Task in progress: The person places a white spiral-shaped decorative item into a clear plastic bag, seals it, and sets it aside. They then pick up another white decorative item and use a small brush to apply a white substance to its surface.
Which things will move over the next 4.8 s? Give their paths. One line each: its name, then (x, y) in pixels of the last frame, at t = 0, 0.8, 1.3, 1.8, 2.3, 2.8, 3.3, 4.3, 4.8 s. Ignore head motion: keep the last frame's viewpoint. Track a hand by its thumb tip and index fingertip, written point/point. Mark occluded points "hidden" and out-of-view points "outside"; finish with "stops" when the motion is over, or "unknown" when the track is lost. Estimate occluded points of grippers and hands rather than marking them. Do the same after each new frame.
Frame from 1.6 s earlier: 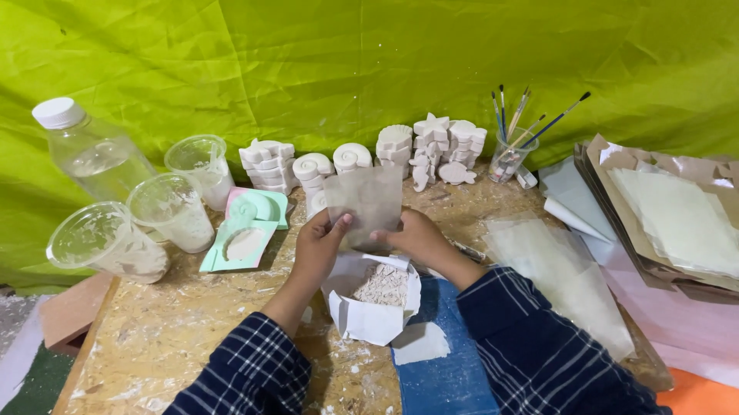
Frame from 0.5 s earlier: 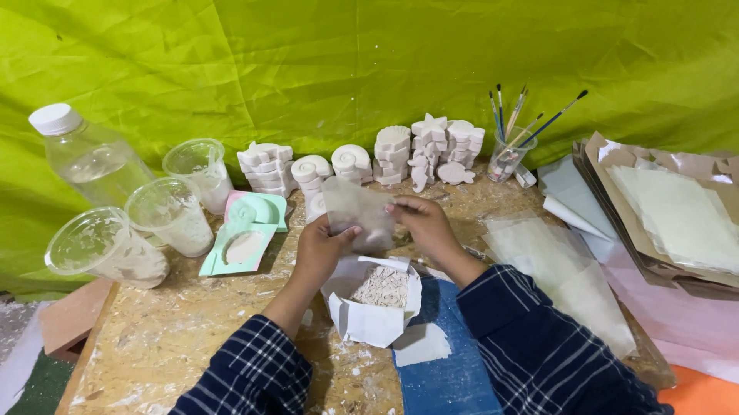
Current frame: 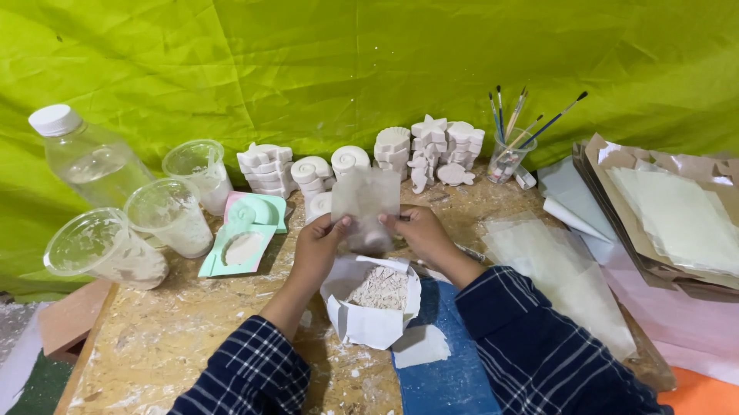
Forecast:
small clear plastic bag: (366, 211) (369, 207) (366, 222) (370, 230) (368, 230) (371, 227) (371, 229) (377, 241) (378, 241)
left hand: (349, 219)/(352, 216) (345, 212)/(348, 205) (339, 214)/(340, 212) (336, 216)/(336, 219) (331, 216)/(332, 216) (338, 218)/(328, 207) (336, 226)/(331, 214) (367, 251)/(367, 230) (349, 237)/(357, 227)
right hand: (376, 217)/(377, 222) (396, 205)/(405, 171) (397, 211)/(394, 199) (404, 207)/(401, 211) (382, 227)/(389, 197) (395, 218)/(392, 200) (400, 215)/(394, 206) (405, 231)/(400, 211) (405, 232)/(393, 222)

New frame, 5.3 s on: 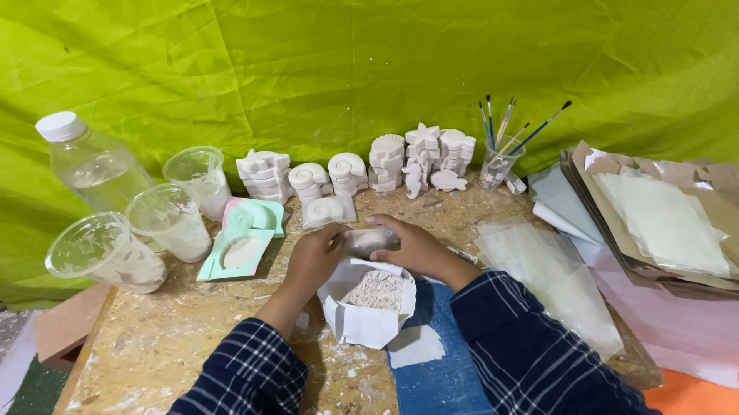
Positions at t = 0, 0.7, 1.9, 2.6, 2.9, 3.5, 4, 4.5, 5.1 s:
small clear plastic bag: (371, 241) (370, 230) (370, 232) (368, 235) (371, 223) stops
white plaster spiral shell: (373, 242) (373, 235) (372, 236) (371, 239) (375, 226) stops
left hand: (347, 240)/(351, 235) (325, 222)/(330, 209) (337, 236)/(344, 213) (340, 228)/(344, 211) (342, 235)/(336, 204) (353, 236)/(342, 211) (348, 233)/(349, 210) (352, 234)/(351, 220) (354, 230)/(345, 201)
right hand: (370, 260)/(370, 220) (383, 235)/(388, 207) (386, 229)/(400, 193) (379, 237)/(390, 198) (384, 223)/(401, 190) (388, 218)/(407, 187) (388, 215)/(406, 191) stops

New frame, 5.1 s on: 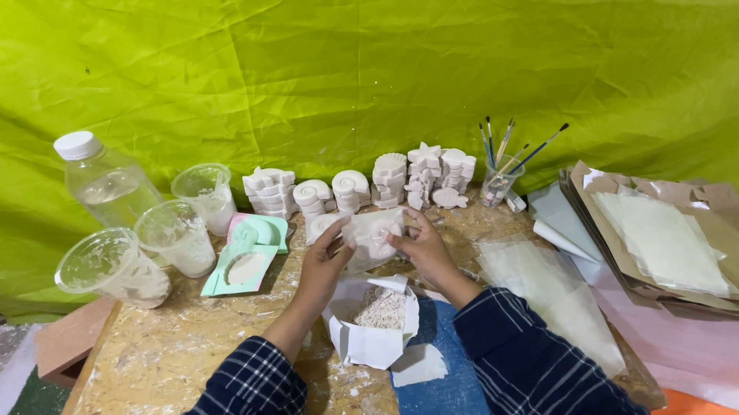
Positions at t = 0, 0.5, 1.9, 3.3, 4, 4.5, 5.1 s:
small clear plastic bag: (373, 237) (364, 243) (461, 230) (452, 229) hidden hidden (447, 222)
white plaster spiral shell: (379, 241) (370, 250) (460, 229) (454, 226) hidden hidden (453, 227)
small stack of white plaster scallop shells: (390, 166) (390, 166) (390, 166) (390, 166) (383, 167) (383, 168) (347, 197)
left hand: (357, 246)/(348, 217) (367, 253)/(321, 201) (298, 255)/(293, 238) (334, 287)/(346, 281) (318, 265)/(325, 269) (320, 266)/(329, 269) (306, 242)/(312, 228)
right hand: (387, 235)/(402, 208) (395, 229)/(396, 213) (465, 222)/(483, 215) (446, 224)/(448, 200) (398, 183)/(373, 161) (392, 183)/(372, 164) (353, 200)/(358, 181)

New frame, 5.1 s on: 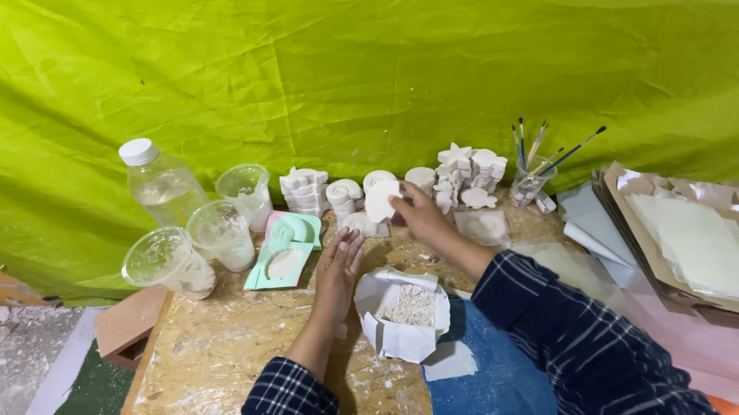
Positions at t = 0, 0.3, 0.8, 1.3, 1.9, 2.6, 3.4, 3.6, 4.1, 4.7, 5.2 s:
small stack of white plaster scallop shells: (382, 201) (352, 245) (343, 247) (345, 246) (344, 246) (348, 247) (371, 255) (375, 250) (414, 181) stops
white plaster scallop shell: (420, 176) (420, 176) (406, 184) (410, 179) (408, 222) (485, 326) (470, 332) stops
left hand: (345, 244)/(348, 230) (350, 245)/(354, 236) (324, 243)/(340, 238) (323, 246)/(341, 242) (337, 248)/(338, 234) (341, 251)/(340, 232) (369, 266)/(362, 237) (369, 266)/(344, 231) (352, 251)/(341, 228) (348, 249)/(344, 229) (354, 252)/(351, 232)
right hand: (389, 204)/(392, 184) (367, 247)/(362, 223) (415, 193)/(409, 175) (422, 190)/(409, 175) (425, 220)/(427, 198) (480, 311)/(465, 294) (392, 270)/(387, 252) (381, 256)/(381, 243) (423, 192)/(420, 170) (421, 194)/(411, 177) (452, 277)/(446, 260)

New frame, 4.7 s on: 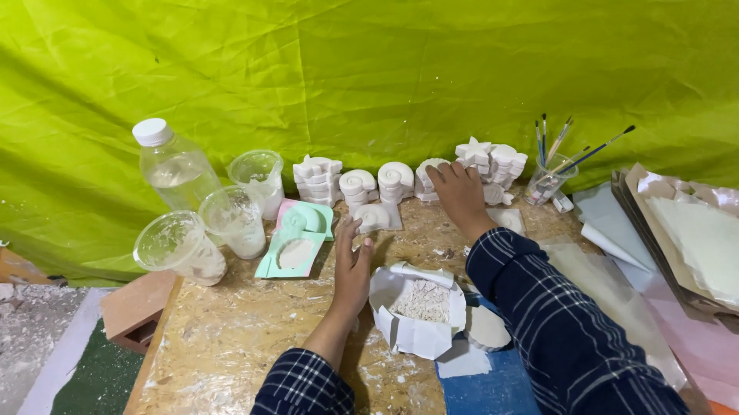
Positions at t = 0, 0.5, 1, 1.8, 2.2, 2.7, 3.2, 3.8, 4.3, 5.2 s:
white plaster scallop shell: (486, 326) (486, 326) (486, 329) (423, 274) (370, 241) (390, 254) (419, 266) (420, 267) (421, 271) (422, 277)
white paper tray of plaster shavings: (418, 309) (418, 309) (424, 315) (443, 337) stops
small plaster-crusted hand tool: (507, 274) (507, 274) (507, 274) (507, 274) (492, 263) (501, 271) (506, 301) (478, 303) (481, 297) (480, 303)
left hand: (366, 239)/(362, 219) (371, 242)/(369, 222) (412, 292)/(418, 266) (405, 267)/(402, 236) (343, 237)/(365, 234) (389, 268)/(370, 234) (420, 288)/(398, 243) (420, 283)/(401, 239) (421, 285)/(403, 239) (419, 289)/(409, 248)
right hand: (438, 187)/(429, 168) (471, 273)/(464, 255) (471, 352)/(474, 303) (455, 273)/(462, 228) (480, 261)/(478, 252) (471, 253)/(469, 233) (463, 274)/(450, 252) (450, 293)/(439, 265) (450, 288)/(440, 259) (447, 301)/(440, 271)

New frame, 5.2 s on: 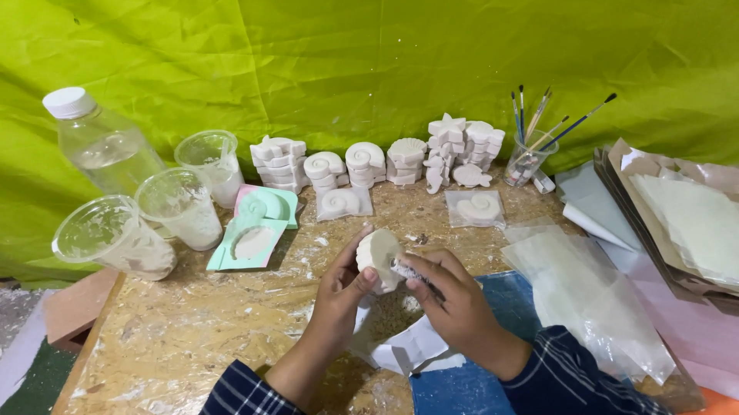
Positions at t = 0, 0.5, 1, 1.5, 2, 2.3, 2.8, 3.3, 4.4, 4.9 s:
small plaster-crusted hand tool: (412, 274) (419, 263) (410, 286) (412, 279) (421, 260) (420, 259) (416, 273) (422, 280) (426, 264) (421, 288)
right hand: (410, 287)/(402, 253) (417, 272)/(409, 241) (413, 295)/(399, 265) (411, 289)/(398, 261) (421, 268)/(410, 238) (419, 269)/(408, 240) (415, 286)/(408, 253) (413, 292)/(414, 272) (421, 271)/(417, 247) (411, 297)/(408, 268)

